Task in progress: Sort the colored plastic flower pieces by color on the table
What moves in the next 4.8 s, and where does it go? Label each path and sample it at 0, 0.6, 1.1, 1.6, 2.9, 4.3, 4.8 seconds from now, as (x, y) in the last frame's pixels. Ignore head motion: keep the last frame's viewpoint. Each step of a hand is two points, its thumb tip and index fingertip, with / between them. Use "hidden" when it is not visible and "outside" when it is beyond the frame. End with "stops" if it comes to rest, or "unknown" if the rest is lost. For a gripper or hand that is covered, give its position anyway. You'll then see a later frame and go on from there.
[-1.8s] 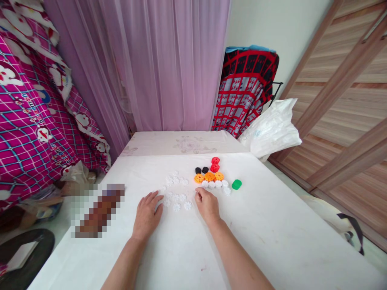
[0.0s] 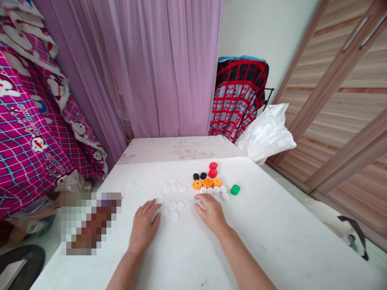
white plastic flower piece: (181, 205) (182, 206) (231, 197) (233, 196) hidden hidden hidden
white plastic flower piece: hidden hidden hidden hidden hidden (192, 202) (229, 195)
left hand: (157, 213)/(160, 206) (168, 220)/(161, 201) (166, 220)/(161, 202) (167, 219)/(161, 201) (170, 218)/(161, 200) (150, 205)/(151, 201) (153, 207)/(155, 203)
right hand: (200, 204)/(195, 198) (186, 209)/(181, 195) (227, 196)/(234, 184) (230, 195)/(237, 182) (173, 188)/(170, 179) (193, 206)/(192, 195) (225, 193)/(233, 181)

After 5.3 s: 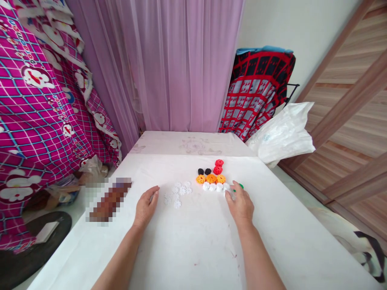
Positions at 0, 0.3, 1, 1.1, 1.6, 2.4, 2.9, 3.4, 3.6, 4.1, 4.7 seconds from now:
white plastic flower piece: (189, 190) (189, 190) (214, 194) (215, 194) hidden hidden hidden hidden hidden hidden hidden
white plastic flower piece: (187, 184) (187, 184) (187, 184) (187, 184) (187, 184) (187, 184) (187, 184) (187, 184) (194, 191) (217, 194) hidden
right hand: (227, 191)/(229, 182) (194, 193)/(192, 189) (213, 196)/(214, 191) (216, 196)/(216, 192) (211, 201)/(208, 200) (213, 201)/(213, 195) (204, 194)/(200, 191) (188, 187)/(187, 183) (196, 193)/(196, 185) (217, 196)/(219, 190) (209, 198)/(210, 192)

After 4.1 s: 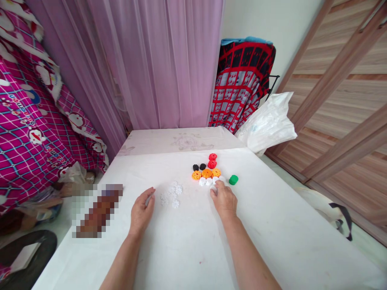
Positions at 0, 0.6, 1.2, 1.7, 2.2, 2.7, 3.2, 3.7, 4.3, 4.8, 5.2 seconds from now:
white plastic flower piece: hidden hidden (179, 191) (179, 190) (210, 189) (207, 191) hidden hidden hidden hidden hidden
white plastic flower piece: hidden hidden hidden hidden hidden hidden (178, 190) (180, 189) (209, 189) (207, 189) hidden
right hand: (214, 190)/(215, 184) (207, 193)/(207, 186) (186, 194)/(184, 189) (181, 194)/(180, 186) (209, 192)/(211, 184) (207, 193)/(208, 184) (188, 193)/(185, 187) (181, 193)/(181, 183) (208, 191)/(213, 180) (207, 192)/(211, 181) (185, 187)/(178, 182)

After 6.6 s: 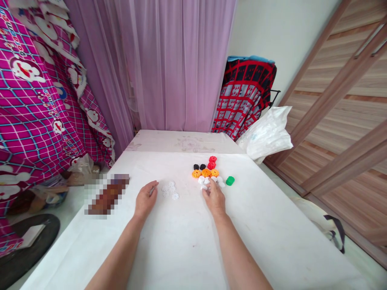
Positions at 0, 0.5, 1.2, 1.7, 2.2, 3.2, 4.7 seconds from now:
white plastic flower piece: (175, 196) (175, 196) (207, 187) (205, 187) hidden hidden hidden
white plastic flower piece: hidden hidden (173, 189) (173, 189) (173, 188) (206, 185) hidden
left hand: (155, 188)/(158, 184) (154, 188)/(158, 184) (155, 188)/(158, 184) (154, 188)/(158, 184) (156, 189)/(159, 184) (156, 189)/(159, 185) (174, 193)/(177, 186)
right hand: (205, 189)/(207, 179) (200, 190)/(201, 182) (202, 189)/(206, 178) (204, 188)/(207, 179) (173, 192)/(172, 185) (205, 188)/(208, 179) (191, 188)/(191, 179)

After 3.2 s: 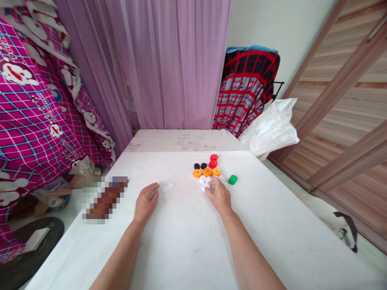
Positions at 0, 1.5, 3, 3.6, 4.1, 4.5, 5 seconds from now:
white plastic flower piece: hidden hidden (180, 191) (207, 185) (203, 189) hidden hidden
left hand: (156, 191)/(159, 187) (175, 194)/(177, 187) (154, 186)/(156, 182) stops
right hand: (207, 188)/(209, 179) (192, 189)/(192, 179) (181, 195)/(178, 187) (207, 187)/(210, 177) (197, 188)/(195, 188) (168, 197)/(170, 191) (176, 194)/(171, 192)

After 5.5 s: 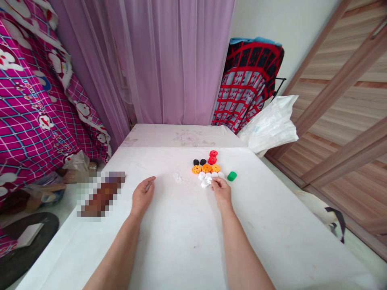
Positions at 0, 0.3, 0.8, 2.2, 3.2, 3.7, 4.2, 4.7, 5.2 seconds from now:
white plastic flower piece: (179, 179) (179, 179) (179, 179) (202, 177) (205, 184) hidden hidden hidden hidden
white plastic flower piece: (176, 175) (176, 175) (176, 175) (176, 175) (176, 175) (175, 175) (196, 181) (206, 181) (205, 183)
right hand: (212, 179)/(211, 179) (209, 180)/(208, 180) (212, 183)/(208, 183) (201, 179)/(200, 179) (211, 180)/(211, 181) (177, 177)/(174, 172) (194, 184)/(197, 174) (205, 184)/(208, 175) (204, 185)/(206, 178)

